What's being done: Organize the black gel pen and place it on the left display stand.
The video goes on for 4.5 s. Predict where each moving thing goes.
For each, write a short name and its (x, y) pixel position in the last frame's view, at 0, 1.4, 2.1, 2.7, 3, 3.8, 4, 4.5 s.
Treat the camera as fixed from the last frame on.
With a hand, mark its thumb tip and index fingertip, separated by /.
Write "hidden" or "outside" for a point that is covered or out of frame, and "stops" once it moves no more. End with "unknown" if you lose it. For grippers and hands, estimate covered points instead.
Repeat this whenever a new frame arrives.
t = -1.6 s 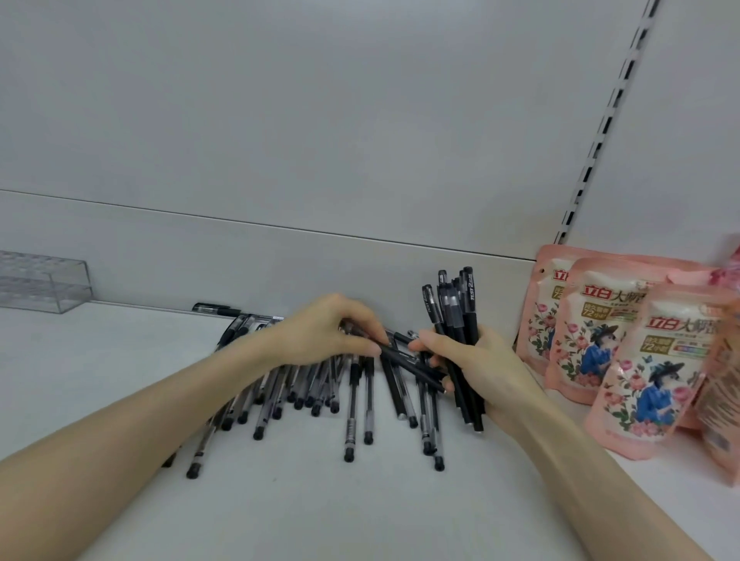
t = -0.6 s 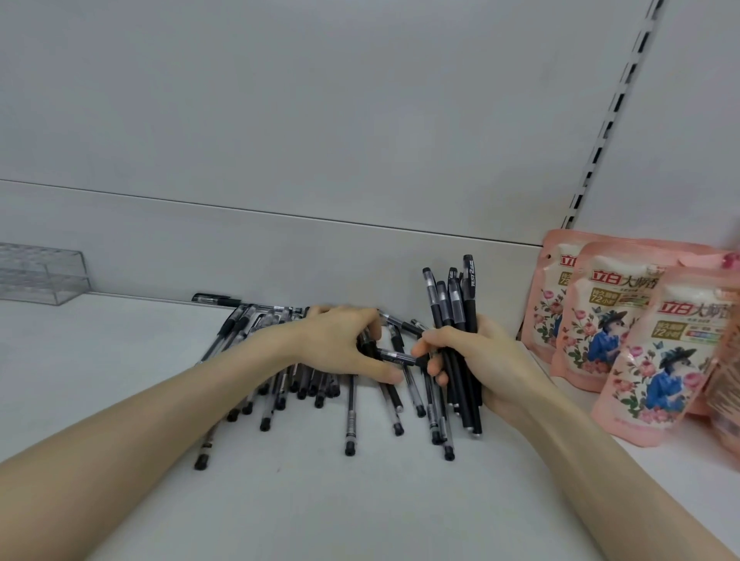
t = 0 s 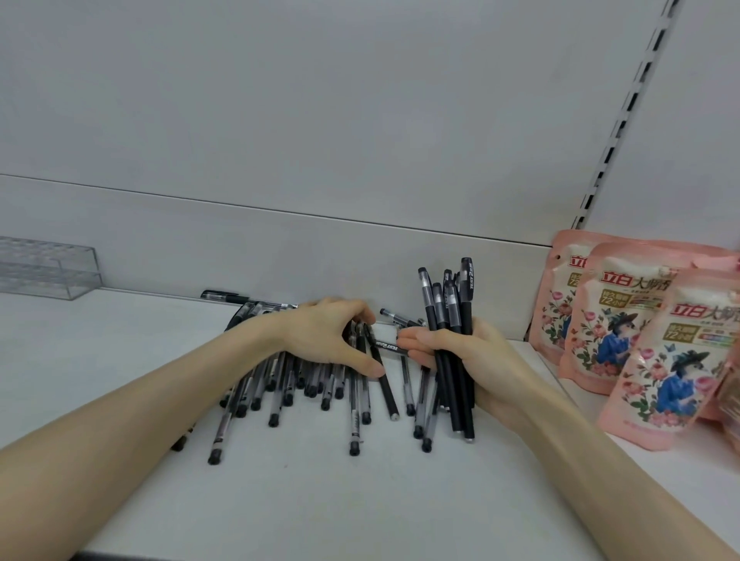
bunch of solid black gel pens: (456, 347) (463, 343) (477, 339) (496, 330) (497, 326) (520, 338) (523, 323) (487, 313)
solid black gel pen: (380, 370) (438, 362) hidden hidden hidden hidden hidden hidden
solid black gel pen: (399, 350) (399, 350) (438, 344) hidden hidden hidden hidden hidden
solid black gel pen: hidden hidden hidden (429, 337) (432, 308) hidden hidden hidden
solid black gel pen: hidden hidden hidden hidden hidden (440, 330) (437, 308) (412, 285)
left hand: (386, 370)/(375, 320) (397, 343)/(401, 310) (413, 285)/(418, 276) (401, 326)/(400, 320) (417, 299)/(418, 285) (417, 333)/(412, 326) (419, 318)/(418, 308) (406, 274)/(415, 252)
right hand: (410, 334)/(407, 326) (414, 335)/(413, 337) (423, 323)/(422, 333) (456, 317)/(466, 318) (445, 308)/(452, 312) (476, 318)/(486, 326) (480, 301)/(477, 298) (438, 298)/(426, 281)

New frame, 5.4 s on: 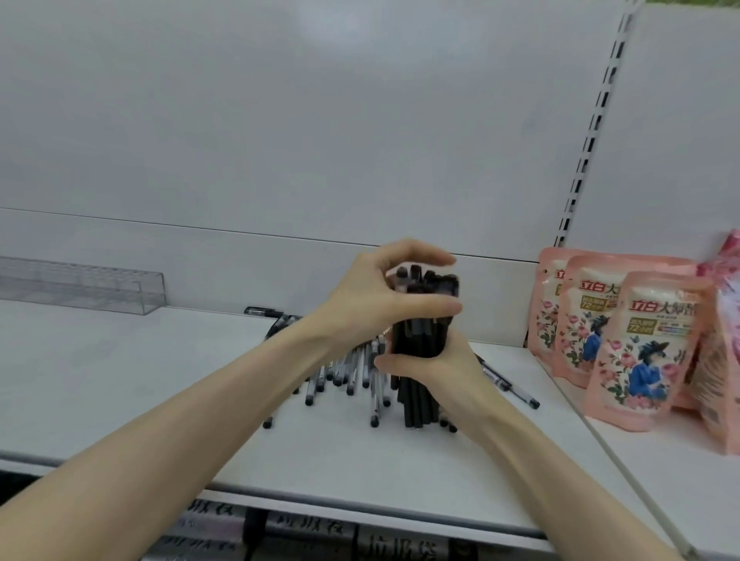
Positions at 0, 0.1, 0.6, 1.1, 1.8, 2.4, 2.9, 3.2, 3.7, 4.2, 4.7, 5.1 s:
bunch of solid black gel pens: (421, 345) (418, 347) (395, 315) (375, 313) (388, 313) (384, 316) (403, 306) (435, 303) (458, 314) (430, 325) (254, 341) outside
clear gel pen with black grip: (291, 317) (291, 317) (291, 317) (291, 317) (291, 318) (290, 319) (301, 276) (328, 350) hidden hidden hidden hidden
large bunch of clear gel pens: (338, 368) (338, 368) (338, 368) (310, 350) (305, 349) (305, 349) (305, 349) (305, 349) (318, 352) (337, 351) stops
left hand: (457, 307)/(456, 268) (461, 315)/(462, 279) (400, 261)/(394, 248) (297, 349)/(312, 317) (284, 306)/(276, 310) (263, 306)/(265, 306) (274, 251)/(266, 244) (323, 299)/(319, 289) (388, 370)/(401, 338) (374, 264)/(387, 273) (276, 292)/(279, 265) outside
right hand: (377, 363)/(391, 355) (378, 369)/(388, 362) (349, 327)/(373, 341) (335, 315)/(345, 324) (346, 316)/(357, 319) (341, 319)/(352, 324) (359, 308)/(370, 310) (392, 307)/(402, 306) (415, 317)/(425, 321) (386, 336)/(397, 337) (210, 367)/(223, 356) outside

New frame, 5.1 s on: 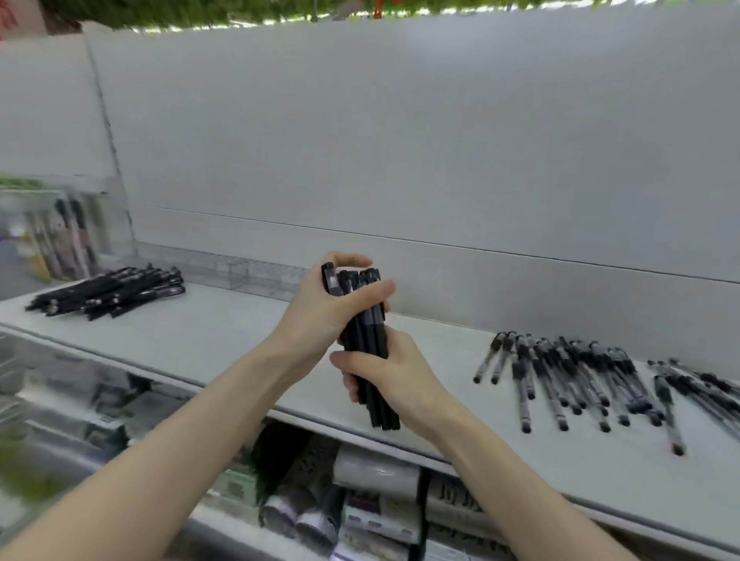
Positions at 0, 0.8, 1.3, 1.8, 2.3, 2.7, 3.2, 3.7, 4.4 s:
bunch of solid black gel pens: (368, 345) (122, 270) (132, 277) (128, 287) (135, 291) (135, 291) (135, 291) hidden hidden
left hand: (396, 283)/(376, 262) (109, 236)/(110, 258) (126, 248)/(124, 267) (110, 265)/(138, 251) (107, 260)/(130, 261) (100, 239)/(117, 241) (135, 277)/(153, 283) (383, 389)/(392, 388) (570, 367)/(523, 338)
right hand: (334, 356)/(339, 349) (92, 265)/(102, 261) (120, 261)/(156, 257) (125, 262)/(162, 258) (137, 264)/(159, 264) (145, 248)/(164, 247) (181, 286)/(195, 287) (437, 416)/(438, 415) (622, 363)/(625, 350)

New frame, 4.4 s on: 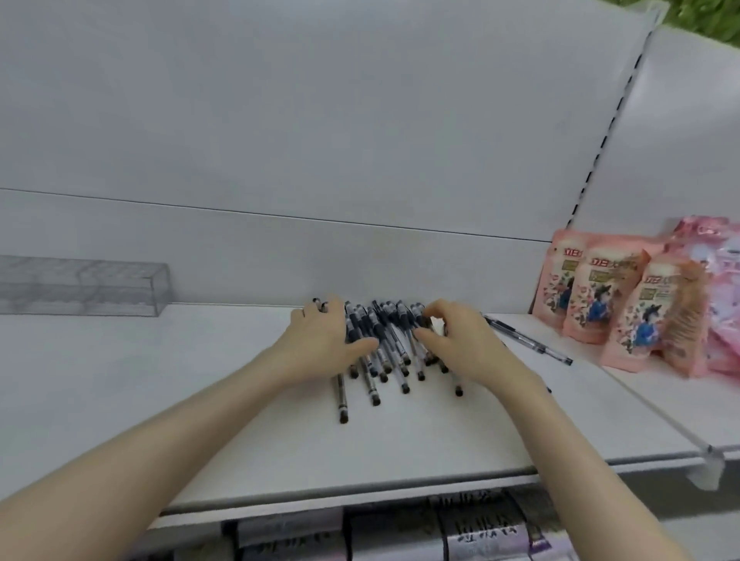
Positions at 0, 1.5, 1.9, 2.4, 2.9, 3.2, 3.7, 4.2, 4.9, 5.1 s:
large bunch of clear gel pens: (379, 338) (397, 295) (429, 278) (429, 292) (445, 279) (428, 307) (430, 304) (411, 309) (440, 275) (468, 282)
few clear gel pens: hidden (422, 382) (422, 382) (422, 382) (390, 330) (434, 309) hidden hidden hidden hidden
left hand: (376, 336)/(334, 312) (428, 303)/(408, 257) (450, 297)/(441, 230) (454, 308)/(406, 224) (378, 258)/(375, 234) (391, 232)/(405, 232) (436, 240)/(446, 243) (459, 283)/(459, 243) (479, 222)/(457, 202) (422, 254)/(411, 262)
right hand: (418, 322)/(421, 308) (417, 261)/(399, 270) (435, 252)/(421, 254) (422, 262)/(406, 263) (452, 241)/(452, 258) (406, 287)/(408, 293) (410, 283)/(412, 283) (392, 327)/(394, 322) (418, 290)/(432, 290) (441, 286)/(458, 285)

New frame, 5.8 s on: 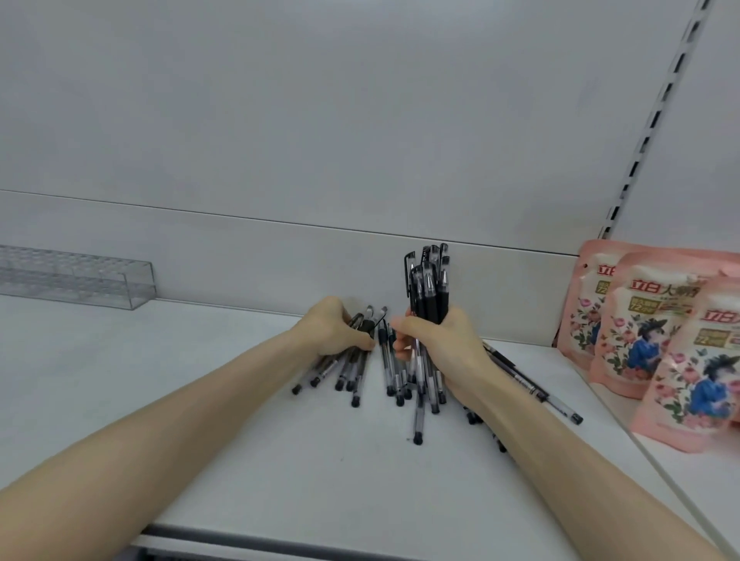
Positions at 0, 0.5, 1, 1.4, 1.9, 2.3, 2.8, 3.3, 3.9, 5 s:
large bunch of clear gel pens: (429, 322) (433, 314) (407, 323) (383, 306) (341, 314) (335, 316) (257, 319) (38, 322) (44, 332) (80, 352)
few clear gel pens: (335, 353) (317, 338) (365, 283) (341, 274) hidden hidden hidden hidden hidden hidden
left hand: (376, 343)/(354, 340) (346, 318)/(345, 329) (383, 260)/(392, 260) (387, 266)/(386, 236) (367, 296)/(358, 224) (363, 290)/(353, 252) (215, 244)/(205, 211) outside outside outside
right hand: (391, 319)/(400, 327) (391, 311)/(396, 309) (359, 311)/(357, 298) (331, 315)/(340, 304) (300, 338)/(300, 309) (289, 346)/(291, 331) (152, 334)/(169, 342) outside outside outside

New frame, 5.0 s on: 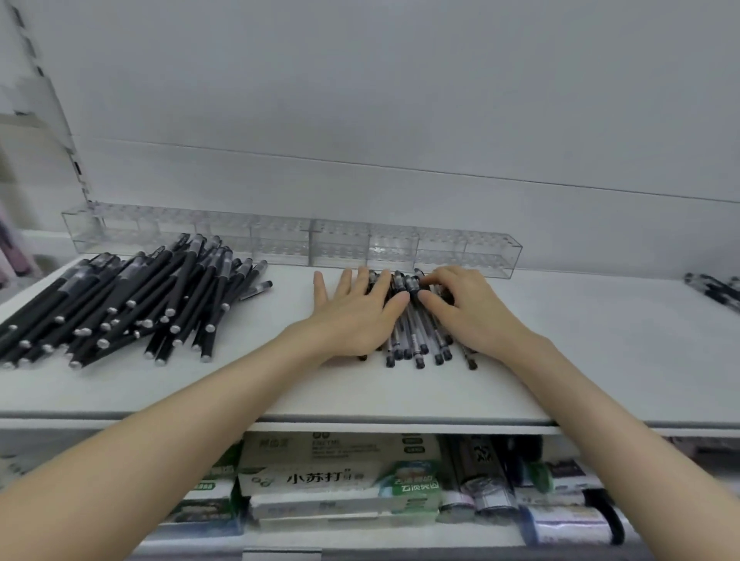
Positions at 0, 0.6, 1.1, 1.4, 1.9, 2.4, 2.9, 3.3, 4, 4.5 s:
large bunch of clear gel pens: (412, 322) (353, 293) (353, 293) (353, 293) hidden hidden hidden hidden hidden hidden
small bunch of clear gel pens: (717, 290) (717, 290) (717, 290) (717, 290) (729, 317) outside outside outside outside outside
left hand: (403, 291)/(387, 266) (609, 281)/(595, 281) outside outside outside outside outside outside outside outside
right hand: (419, 289)/(419, 282) (647, 285)/(631, 280) outside outside outside outside outside outside outside outside

